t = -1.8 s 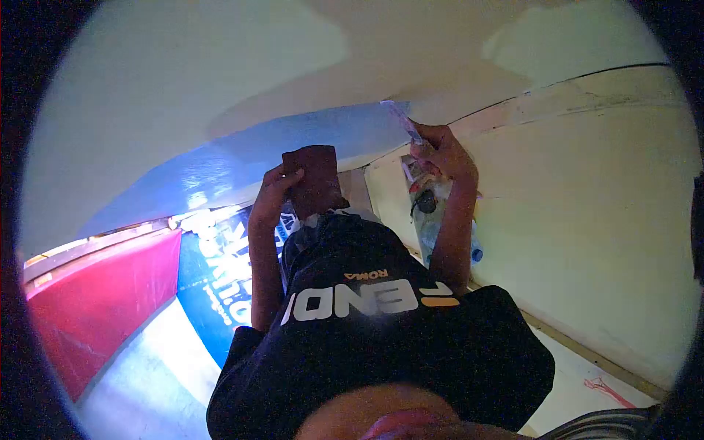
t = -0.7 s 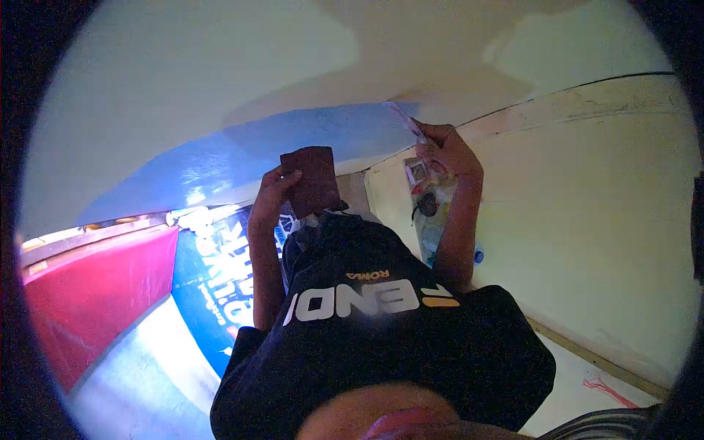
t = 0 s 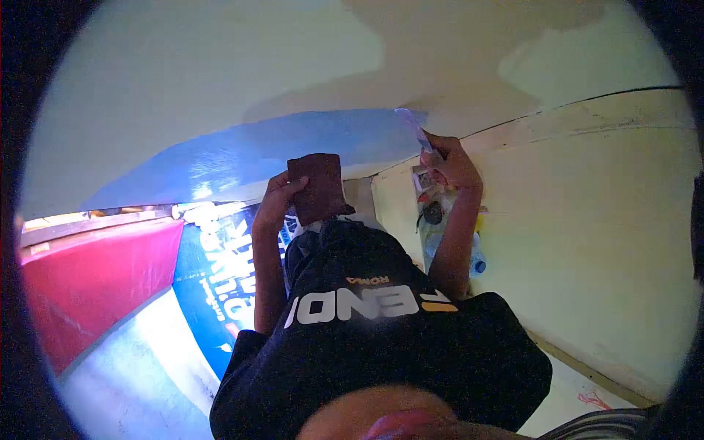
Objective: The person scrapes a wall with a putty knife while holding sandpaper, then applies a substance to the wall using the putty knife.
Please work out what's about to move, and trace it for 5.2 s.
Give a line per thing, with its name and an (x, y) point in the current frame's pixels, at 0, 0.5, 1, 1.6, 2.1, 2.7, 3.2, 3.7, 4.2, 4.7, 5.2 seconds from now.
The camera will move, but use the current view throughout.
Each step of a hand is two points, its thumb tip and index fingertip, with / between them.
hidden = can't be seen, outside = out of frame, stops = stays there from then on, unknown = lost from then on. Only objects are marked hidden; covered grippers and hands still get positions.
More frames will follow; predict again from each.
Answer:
metal putty knife: (424, 141) (425, 140) (424, 138) (422, 138) (424, 139) (422, 139) (422, 144) (370, 168) (358, 150) (321, 146) (300, 151)
dark red sandpaper sheet: (318, 187) (324, 185) (326, 185) (333, 184) (332, 183) (317, 186) (310, 179) (158, 202) (294, 168) (274, 168) (267, 176)
left hand: (304, 179)/(311, 172) (312, 176)/(316, 170) (315, 176)/(319, 167) (323, 178)/(326, 167) (321, 176)/(323, 167) (306, 179)/(310, 171) (297, 171)/(302, 163) (152, 222)/(147, 210) (289, 175)/(291, 164) (265, 177)/(265, 170) (258, 181)/(261, 170)
right hand: (420, 157)/(416, 132) (421, 155)/(418, 133) (422, 156)/(417, 131) (422, 156)/(412, 134) (421, 155)/(413, 127) (419, 157)/(414, 134) (421, 157)/(424, 162) (370, 185)/(359, 154) (361, 175)/(353, 140) (319, 173)/(313, 132) (300, 178)/(293, 136)

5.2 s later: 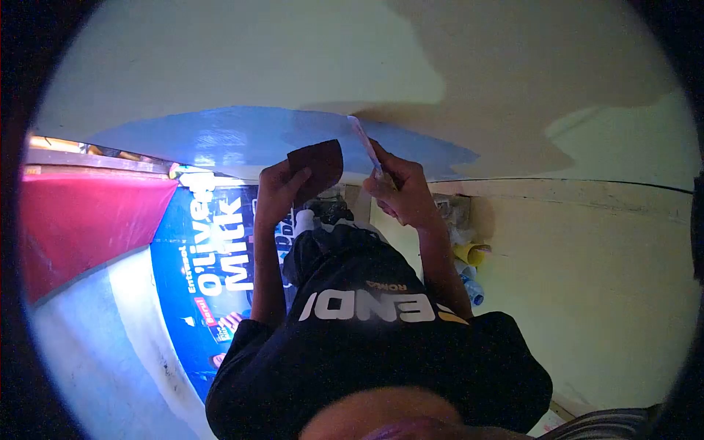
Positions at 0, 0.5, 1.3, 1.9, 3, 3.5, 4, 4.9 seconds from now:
metal putty knife: (373, 157) (373, 156) (380, 157) (372, 157) (375, 156) (374, 155) (370, 158) (356, 152)
dark red sandpaper sheet: (317, 168) (317, 172) (322, 175) (325, 175) (326, 182) (330, 188) (323, 191) (299, 190)
left hand: (307, 171)/(311, 160) (308, 174)/(311, 163) (310, 175)/(313, 164) (313, 175)/(317, 165) (314, 184)/(318, 172) (318, 187)/(322, 174) (311, 192)/(313, 180) (286, 188)/(291, 176)
right hand: (366, 184)/(368, 140) (363, 184)/(368, 140) (370, 185)/(374, 141) (362, 186)/(365, 139) (364, 182)/(366, 144) (364, 182)/(367, 145) (357, 173)/(354, 159) (345, 160)/(335, 173)

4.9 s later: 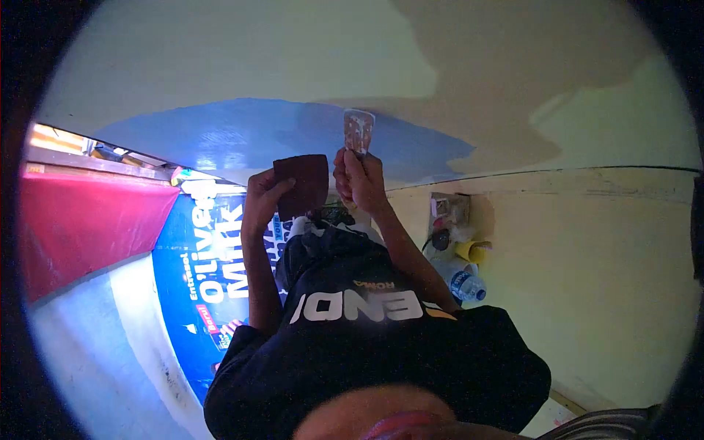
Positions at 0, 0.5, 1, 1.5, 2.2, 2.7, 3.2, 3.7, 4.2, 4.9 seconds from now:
metal putty knife: (357, 145) (357, 144) (357, 146) (357, 145) (416, 189) (427, 178) (437, 178) stops
dark red sandpaper sheet: (303, 184) (303, 180) (313, 178) (309, 175) (356, 185) (369, 182) (370, 186) (374, 189) (373, 195) (369, 199)
left hand: (291, 181)/(296, 170) (292, 177)/(297, 166) (303, 173)/(308, 165) (300, 172)/(303, 164) (350, 178)/(354, 172) (365, 177)/(365, 172) (367, 181)/(367, 175) (372, 184)/(371, 178) (369, 189)/(368, 184) (365, 194)/(364, 188)
right hand: (347, 153)/(338, 166) (350, 152)/(339, 165) (348, 152)/(340, 166) (348, 153)/(338, 166) (403, 196)/(405, 184) (417, 175)/(437, 172) (423, 173)/(443, 171) (429, 176)/(447, 173) stops

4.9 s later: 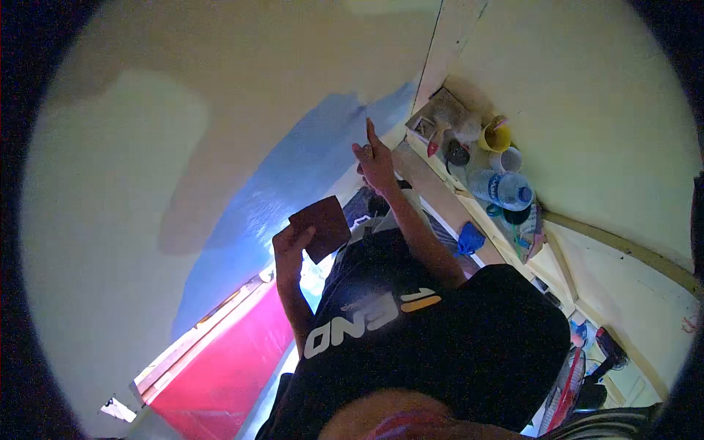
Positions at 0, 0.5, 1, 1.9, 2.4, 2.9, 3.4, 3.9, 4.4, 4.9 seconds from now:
metal putty knife: (367, 136) (372, 134) (377, 126) (373, 130) (378, 124) (374, 132) (373, 133) (367, 131) stops

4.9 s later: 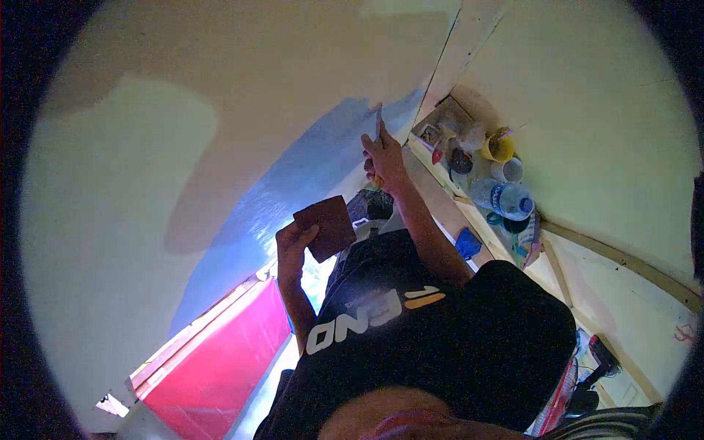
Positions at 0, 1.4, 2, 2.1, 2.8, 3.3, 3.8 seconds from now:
metal putty knife: (378, 131) (385, 129) (386, 127) (383, 128) (388, 128) (391, 127) (424, 158)
dark red sandpaper sheet: (326, 228) (322, 213) (323, 209) (322, 208) (326, 218) (331, 214) (362, 185)
left hand: (315, 229)/(317, 221) (304, 209)/(305, 196) (314, 207)/(309, 195) (313, 206)/(308, 193) (318, 215)/(311, 199) (327, 214)/(318, 198) (362, 186)/(355, 174)
right hand: (364, 139)/(380, 120) (367, 134)/(382, 117) (372, 138)/(387, 119) (369, 137)/(384, 116) (375, 137)/(382, 123) (376, 133)/(392, 115) (423, 138)/(408, 143)

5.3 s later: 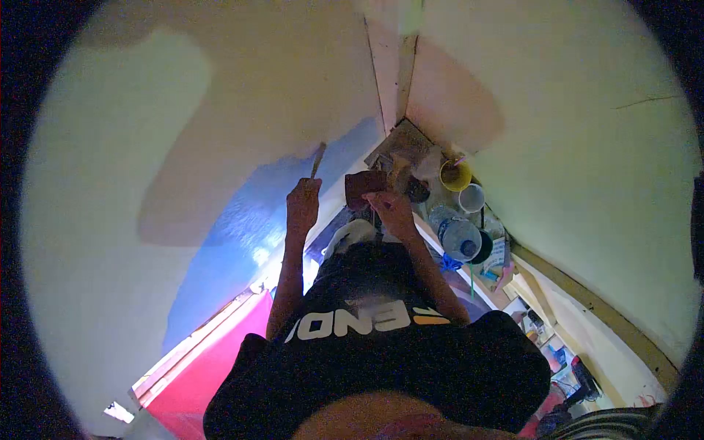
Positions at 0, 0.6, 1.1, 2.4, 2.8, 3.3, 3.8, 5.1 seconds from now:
left hand: (315, 186)/(317, 183) (321, 190)/(319, 192) (329, 185)/(324, 191) (318, 183)/(315, 168) (324, 184)/(320, 172) (322, 182)/(318, 169) (317, 186)/(314, 174) (325, 179)/(322, 169)
right hand: (368, 199)/(368, 200) (377, 191)/(373, 192) (376, 193)/(373, 194) (379, 189)/(372, 192) (383, 192)/(380, 193) (380, 193)/(376, 199) (374, 200)/(374, 191) (371, 208)/(372, 203)

